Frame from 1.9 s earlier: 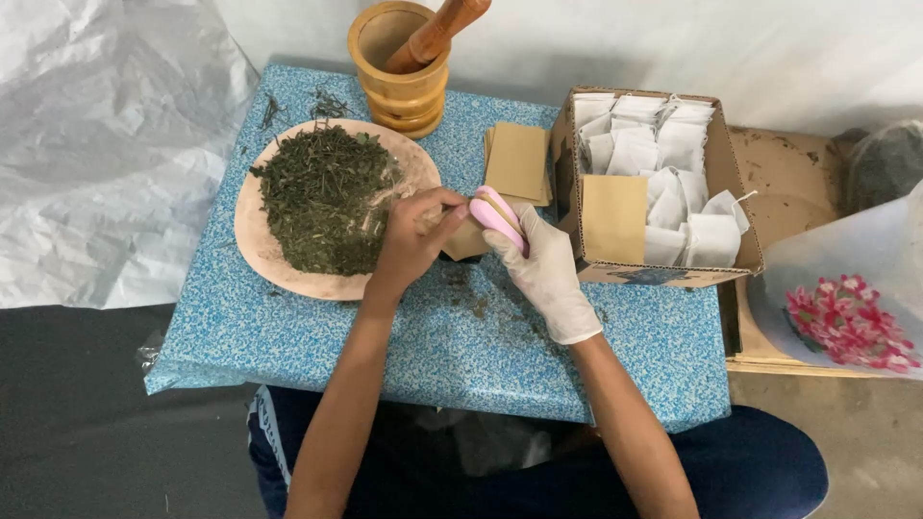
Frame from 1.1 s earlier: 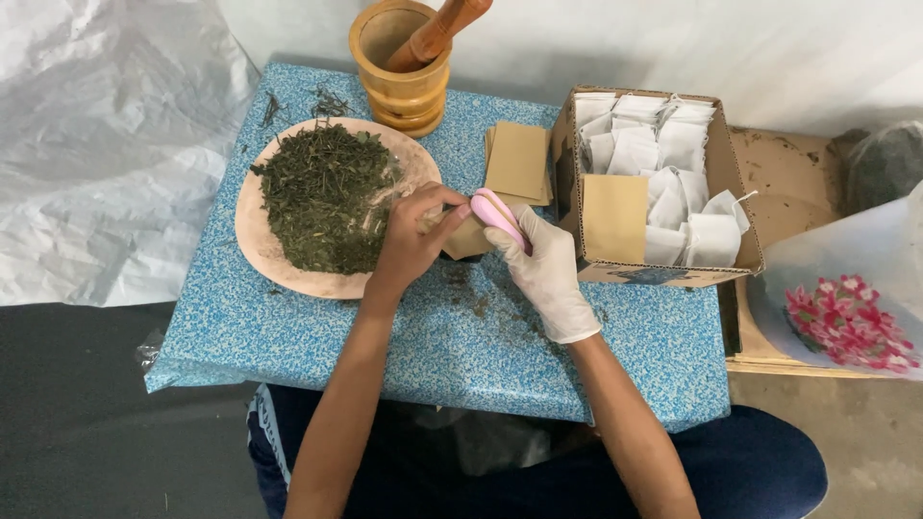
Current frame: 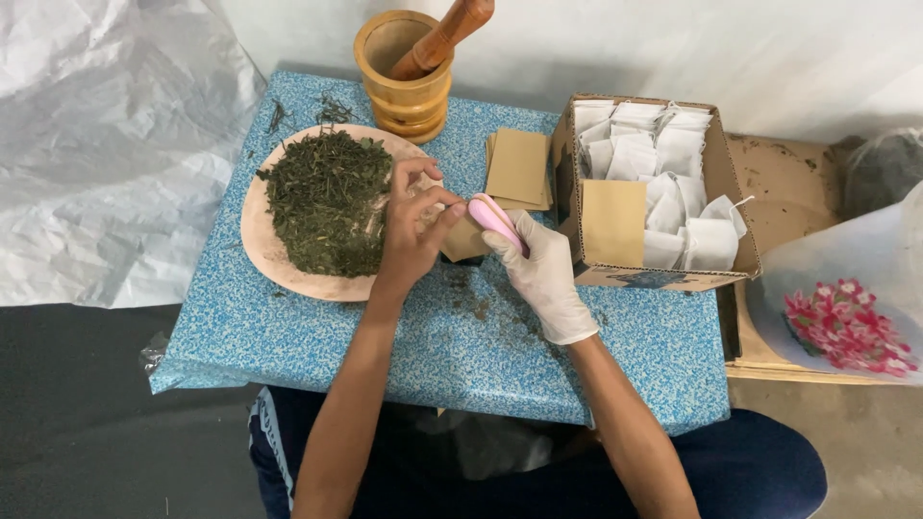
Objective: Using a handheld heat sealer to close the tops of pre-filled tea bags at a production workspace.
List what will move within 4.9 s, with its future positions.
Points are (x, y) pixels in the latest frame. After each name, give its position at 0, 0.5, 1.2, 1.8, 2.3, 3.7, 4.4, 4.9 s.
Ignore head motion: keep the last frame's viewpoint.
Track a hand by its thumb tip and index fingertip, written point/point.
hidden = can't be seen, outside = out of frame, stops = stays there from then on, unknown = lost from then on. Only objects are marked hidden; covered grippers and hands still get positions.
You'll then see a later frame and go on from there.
pink handheld heat sealer: (495, 222) (493, 222) (495, 223) (494, 224) (490, 226) (502, 221) (548, 222) (531, 229)
brown kraft paper pouch: (464, 238) (462, 237) (458, 229) (453, 223) (440, 213) (402, 189) (457, 234) (458, 262)
left hand: (462, 200)/(460, 212) (460, 201)/(458, 211) (451, 196)/(448, 208) (442, 190)/(438, 203) (426, 183)/(423, 197) (372, 172)/(377, 181) (455, 198)/(460, 191) (489, 237)/(503, 241)
right hand: (478, 232)/(486, 226) (482, 232)/(490, 229) (480, 233)/(488, 228) (480, 234)/(488, 231) (478, 239)/(485, 234) (491, 228)/(492, 229) (511, 227)/(522, 212) (490, 235)/(508, 220)

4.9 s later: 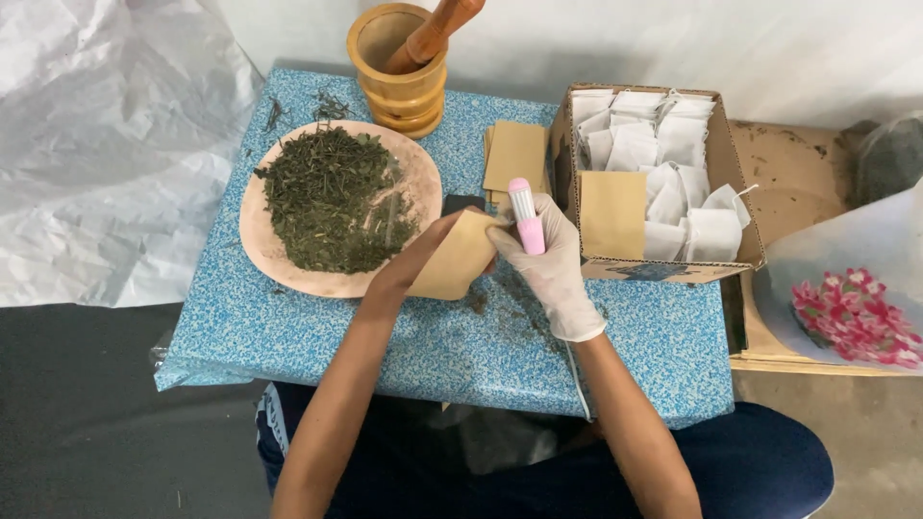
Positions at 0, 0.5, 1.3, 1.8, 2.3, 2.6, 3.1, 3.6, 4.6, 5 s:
pink handheld heat sealer: (528, 222) (533, 216) (533, 211) (543, 207) (536, 206) (535, 208) (512, 217) (520, 219) (494, 229) (494, 214)
brown kraft paper pouch: (454, 257) (466, 248) (466, 239) stops
left hand: (485, 231)/(500, 234) (474, 218)/(473, 198) (458, 199)/(460, 199) (473, 213)/(469, 218) (476, 210)/(470, 216) (470, 207)/(467, 214) (462, 202)/(465, 206) (473, 218)/(471, 210) (467, 206)/(458, 192) (472, 203)/(465, 190)
right hand: (487, 229)/(505, 213) (495, 223)/(509, 197) (500, 220)/(513, 195) (503, 214)/(519, 188) (501, 215)/(521, 183) (497, 217)/(513, 187) (489, 224)/(508, 189) (496, 222)/(515, 188) (471, 239)/(489, 196) (458, 222)/(461, 187)

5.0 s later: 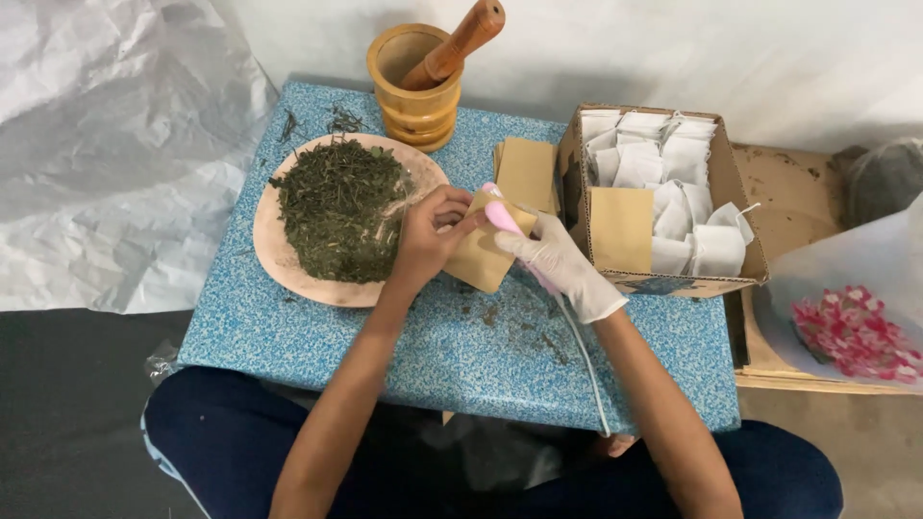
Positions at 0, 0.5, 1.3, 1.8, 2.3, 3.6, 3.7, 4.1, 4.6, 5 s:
left hand: (487, 213)/(479, 201) (476, 211)/(477, 200) (483, 212)/(477, 226) (488, 219)/(478, 226) (488, 221)/(485, 236) (487, 222)/(483, 237) (487, 222)/(482, 235) (484, 220)/(486, 231) (486, 216)/(479, 227) (486, 214)/(477, 227)
right hand: (473, 232)/(475, 198) (485, 249)/(491, 222) (475, 248)/(494, 231) (485, 244)/(499, 237) (484, 238)/(497, 232) (486, 237)/(503, 239) (484, 235)/(503, 239) (490, 238)/(511, 242) (490, 238)/(513, 249) (490, 236)/(512, 251)

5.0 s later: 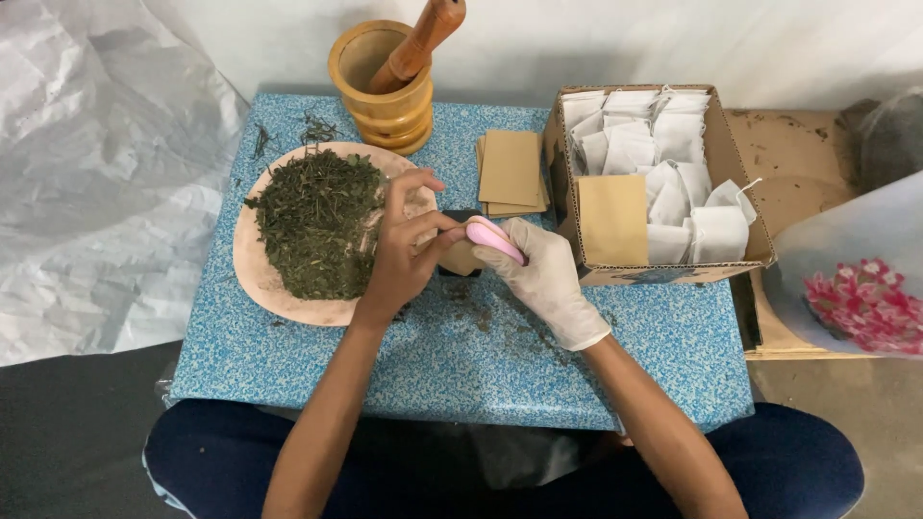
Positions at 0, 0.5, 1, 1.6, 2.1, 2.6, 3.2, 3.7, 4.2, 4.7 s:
brown kraft paper pouch: (460, 255) (460, 252) (459, 248) (458, 245) (456, 245) (452, 243) (447, 240) (445, 237) stops
left hand: (465, 225)/(458, 239) (464, 223)/(456, 235) (457, 218)/(451, 231) (453, 218)/(448, 231) (449, 216)/(443, 230) (445, 216)/(437, 228) (439, 214)/(429, 227) (436, 211)/(426, 225) (432, 210)/(425, 224) (426, 207)/(420, 222)

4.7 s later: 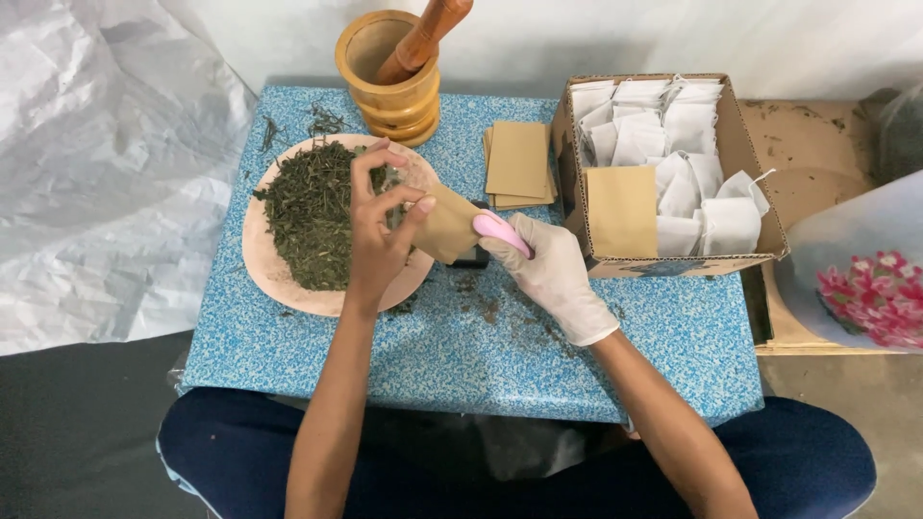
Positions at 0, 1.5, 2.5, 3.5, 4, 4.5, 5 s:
pink handheld heat sealer: (500, 234) (500, 232) (541, 215) (560, 207) (538, 213) (505, 239) (509, 238)
brown kraft paper pouch: (446, 225) (422, 207) (466, 239) (473, 233) (476, 227) (469, 274) (470, 266)
left hand: (432, 197)/(425, 212) (399, 180)/(396, 197) (446, 208)/(450, 208) (456, 199)/(458, 209) (442, 195)/(434, 204) (465, 220)/(470, 206) (459, 217)/(460, 224)
right hand: (482, 238)/(515, 259) (487, 241)/(514, 258) (498, 226)/(518, 221) (514, 213)/(527, 202) (501, 223)/(512, 229) (480, 255)/(486, 251) (481, 253)/(491, 249)

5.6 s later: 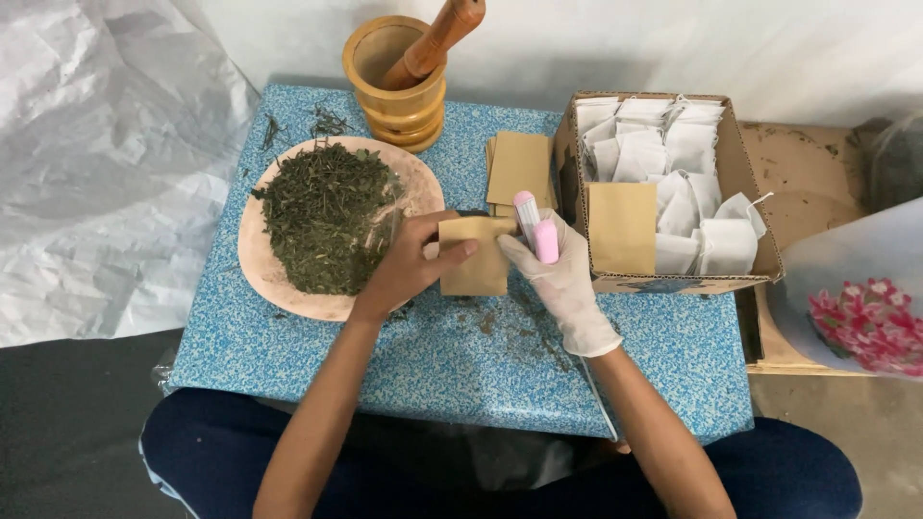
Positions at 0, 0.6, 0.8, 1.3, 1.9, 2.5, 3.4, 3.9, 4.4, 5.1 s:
pink handheld heat sealer: (538, 232) (545, 228) (550, 226) (553, 224) (547, 227) (543, 222) (512, 229) (503, 238) (498, 242) (499, 244)
left hand: (478, 240)/(473, 251) (481, 230)/(467, 248) (483, 232)/(462, 252) (481, 232)/(466, 242) (484, 229)/(476, 245) (465, 217)/(463, 225) (475, 230)/(458, 240) (487, 240)/(481, 238) stops
right hand: (500, 241)/(512, 232) (508, 233)/(520, 234) (508, 232)/(521, 234) (514, 225)/(528, 229) (506, 229)/(521, 231) (505, 231)/(523, 216) (480, 253)/(509, 208) (474, 260)/(494, 230) (470, 260)/(488, 236) (475, 256)/(492, 244)

